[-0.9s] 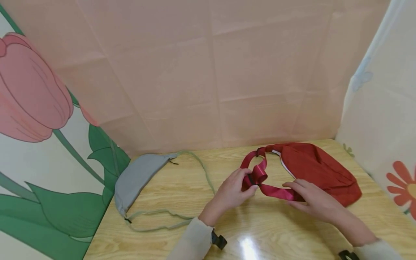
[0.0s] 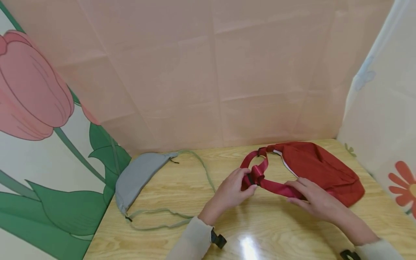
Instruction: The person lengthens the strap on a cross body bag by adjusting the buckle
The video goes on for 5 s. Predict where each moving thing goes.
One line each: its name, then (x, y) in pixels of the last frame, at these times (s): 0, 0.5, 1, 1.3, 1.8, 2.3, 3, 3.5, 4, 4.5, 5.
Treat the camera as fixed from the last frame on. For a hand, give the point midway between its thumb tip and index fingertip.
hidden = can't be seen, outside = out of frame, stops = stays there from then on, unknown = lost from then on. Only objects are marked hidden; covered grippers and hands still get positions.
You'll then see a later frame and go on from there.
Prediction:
right hand: (294, 193) (298, 194) (301, 194) (302, 194) (303, 194) (293, 194) (289, 192) (291, 189) (293, 191) stops

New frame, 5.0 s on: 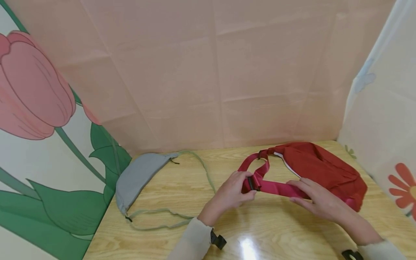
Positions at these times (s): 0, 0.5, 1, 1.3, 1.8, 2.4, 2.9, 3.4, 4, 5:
left hand: (262, 184) (262, 184) (261, 184) (261, 185) (261, 186) (261, 191) (262, 200) (259, 212) (254, 221) (245, 201)
right hand: (296, 193) (299, 194) (302, 195) (304, 195) (303, 195) (301, 196) (301, 198) (299, 199) (294, 181) (289, 154)

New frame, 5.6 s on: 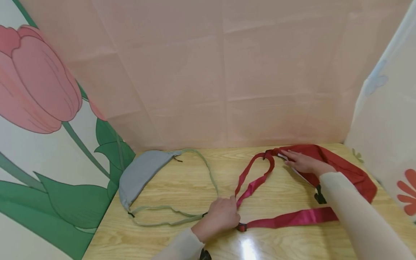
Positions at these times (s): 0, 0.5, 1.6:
left hand: (242, 208) (235, 214) (241, 196)
right hand: (291, 158) (294, 156) (320, 164)

